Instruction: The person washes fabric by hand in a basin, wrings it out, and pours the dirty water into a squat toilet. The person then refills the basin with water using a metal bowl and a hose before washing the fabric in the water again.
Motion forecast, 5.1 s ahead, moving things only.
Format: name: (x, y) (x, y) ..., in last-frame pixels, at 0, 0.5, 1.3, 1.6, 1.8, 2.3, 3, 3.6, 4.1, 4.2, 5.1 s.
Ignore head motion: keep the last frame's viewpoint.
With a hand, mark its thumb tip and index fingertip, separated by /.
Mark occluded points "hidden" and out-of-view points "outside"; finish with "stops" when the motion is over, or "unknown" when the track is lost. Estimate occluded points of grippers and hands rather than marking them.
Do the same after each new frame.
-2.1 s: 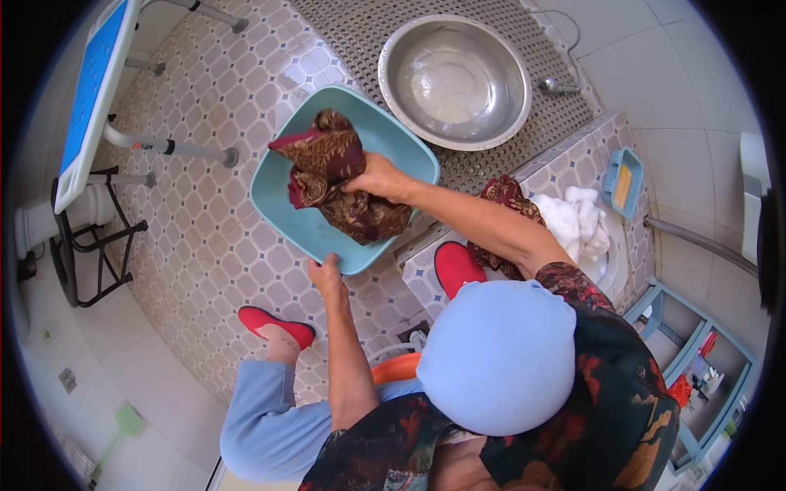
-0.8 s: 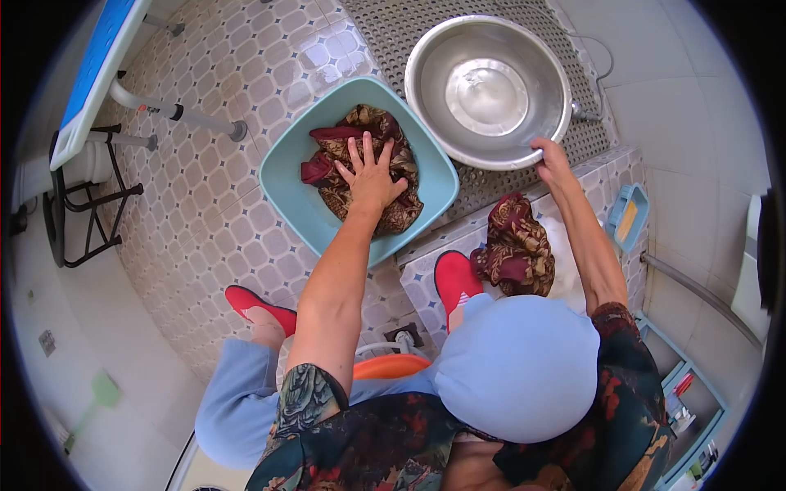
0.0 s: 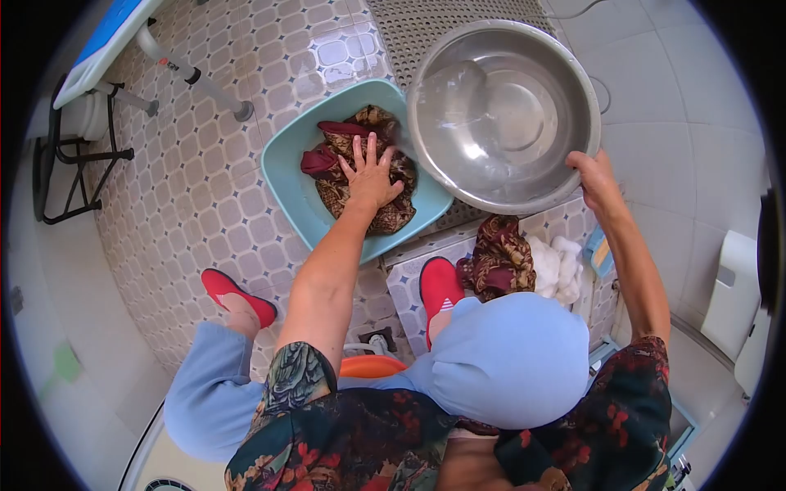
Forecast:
stainless steel bowl: (504, 117) (423, 122) (477, 86) (476, 93) stops
chrome shower head with hose: (574, 144) (574, 144) (574, 144) (574, 144) (571, 143) (568, 143) (513, 122) (502, 122) stops
right hand: (567, 159)/(561, 148) (530, 141)/(515, 93) (512, 123)/(513, 120) (521, 131)/(516, 138) (558, 145)/(570, 141) (561, 152)/(571, 141) (516, 129)/(519, 120) unknown

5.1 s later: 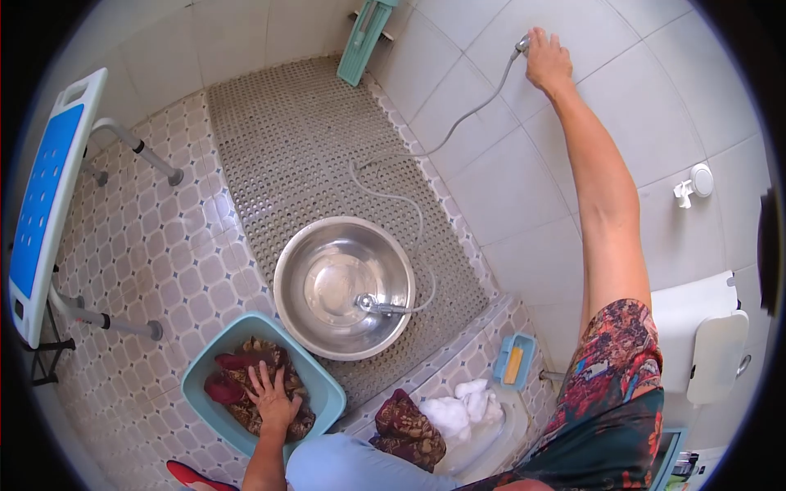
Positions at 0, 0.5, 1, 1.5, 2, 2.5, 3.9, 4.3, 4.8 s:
maroon and gold patterned fabric: (258, 388) (258, 388) (258, 388) (258, 388) (262, 393) (264, 395) (276, 418) (286, 407) (267, 395)
left hand: (298, 402)/(280, 372) (297, 400)/(281, 370) (296, 398)/(281, 368) (297, 398)/(281, 368) (272, 398)/(255, 381) (239, 382)/(207, 372) (284, 438)/(251, 417) (268, 408)/(245, 393) (243, 403)/(237, 399)
right hand: (537, 57)/(533, 32) (525, 68)/(536, 34) (529, 67)/(539, 41) (497, 93)/(507, 55) (263, 372)/(250, 351) (245, 376)/(237, 348) (263, 431)/(261, 413) (261, 404)/(264, 391) (242, 352)/(254, 359)

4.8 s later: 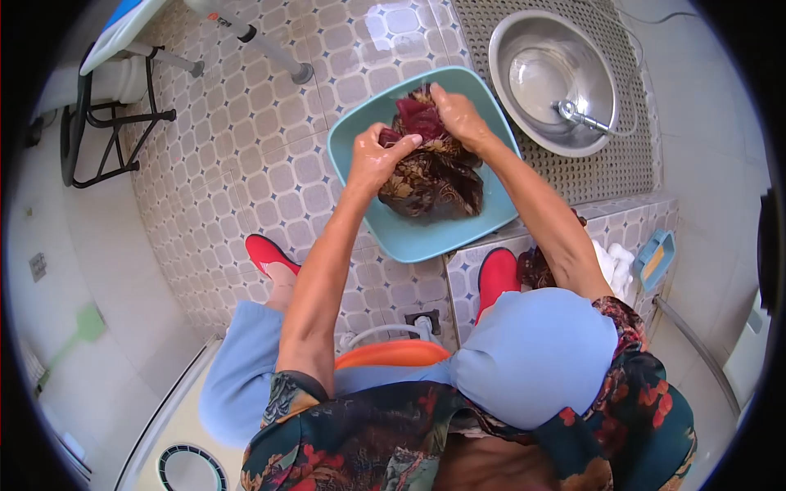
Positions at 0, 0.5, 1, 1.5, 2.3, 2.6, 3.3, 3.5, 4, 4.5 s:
maroon and gold patterned fabric: (429, 160) (419, 159) (416, 161) (418, 171) (411, 204) (426, 197) (441, 156) (435, 159) (443, 165) (430, 164)
left hand: (417, 141)/(402, 142) (425, 209)/(424, 192) (429, 216)/(431, 201) (393, 160)/(363, 153) (371, 160)/(390, 156) (383, 155)/(389, 155) (419, 172)/(397, 116) (413, 173)/(383, 121) (400, 171)/(379, 146) (390, 168)/(365, 131)
right hand: (435, 86)/(435, 109) (449, 155)/(449, 147) (419, 174)/(410, 141) (427, 159)/(426, 110) (362, 196)/(377, 194) (427, 132)/(433, 133) (416, 161)/(419, 125) (421, 145)/(425, 110) (474, 135)/(460, 144) (436, 133)/(443, 95)

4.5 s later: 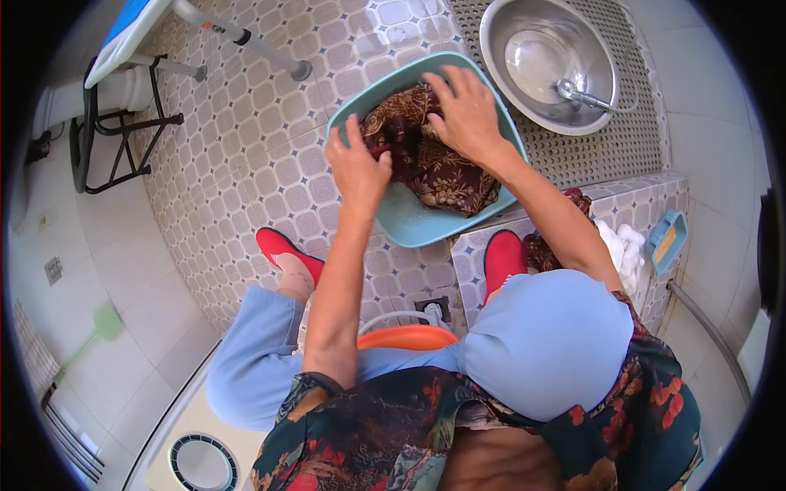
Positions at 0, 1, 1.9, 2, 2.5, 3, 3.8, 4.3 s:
maroon and gold patterned fabric: (430, 150) (423, 172) (428, 171) (430, 157) (436, 157) (421, 175) (396, 165) (337, 175)
left hand: (387, 155)/(361, 120) (351, 143)/(379, 142) (375, 151)/(389, 138) (377, 146)/(371, 135) (410, 153)/(401, 121) (360, 137)/(390, 141) (333, 150)/(348, 131) (255, 179)/(295, 127)
right hand: (431, 118)/(435, 80) (414, 156)/(394, 137) (424, 113)/(431, 119) (440, 116)/(448, 114) (427, 154)/(423, 121) (411, 163)/(399, 152) (387, 125)/(394, 124) (422, 153)/(414, 129)

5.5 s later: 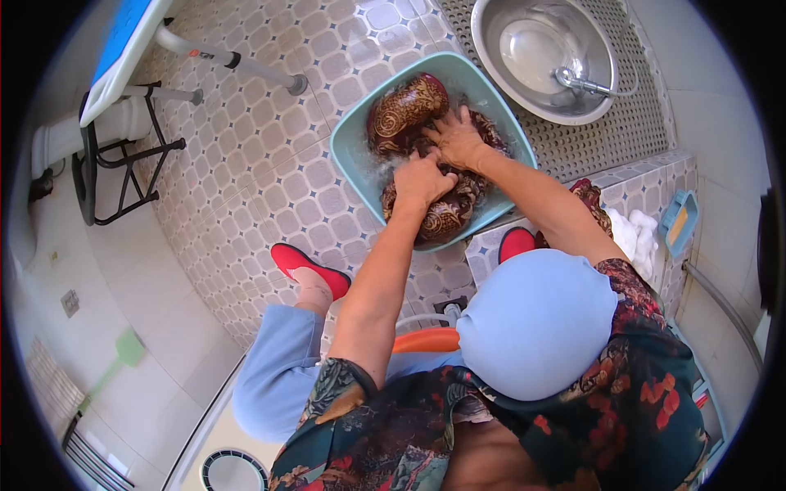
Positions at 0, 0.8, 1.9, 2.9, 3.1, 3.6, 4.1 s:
maroon and gold patterned fabric: (430, 157) (437, 175) (442, 189) (427, 165) (398, 141) (387, 153) (424, 128)
left hand: (451, 177)/(436, 155) (417, 136)/(423, 94) (398, 152)/(409, 147) (369, 117)/(355, 112) (324, 98)/(311, 97) (81, 72)/(99, 27) (418, 181)/(316, 119)
right hand: (430, 151)/(423, 129) (455, 134)/(476, 99) (409, 141)/(423, 141) (424, 101)/(427, 90) (409, 85)/(407, 74) unknown

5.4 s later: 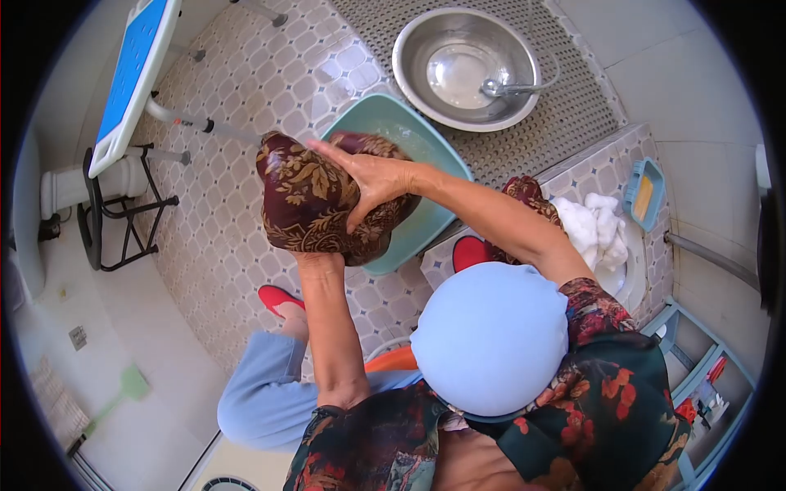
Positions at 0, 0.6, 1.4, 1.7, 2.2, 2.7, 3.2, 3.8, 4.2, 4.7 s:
maroon and gold patterned fabric: (329, 196) (361, 160) (352, 182) (306, 207) (349, 196) (366, 217) (338, 140) (293, 213) (318, 186) (305, 192)
left hand: (276, 197)/(295, 168) (308, 198)/(304, 156) (369, 218)/(371, 204) (314, 226)/(331, 210) (350, 213)/(374, 202) (363, 211)/(365, 207) (309, 187)/(347, 175) (303, 209)/(303, 184) (272, 230)/(282, 193) (267, 212)/(278, 175)
right hand: (352, 234)/(309, 142) (366, 136)/(344, 135) (334, 155)/(362, 159) (365, 121)/(345, 148) (361, 88)/(345, 105) (331, 159)/(332, 150) (249, 233)/(235, 234) (315, 308)/(308, 306) (347, 116)/(352, 120) (326, 166)/(345, 132)

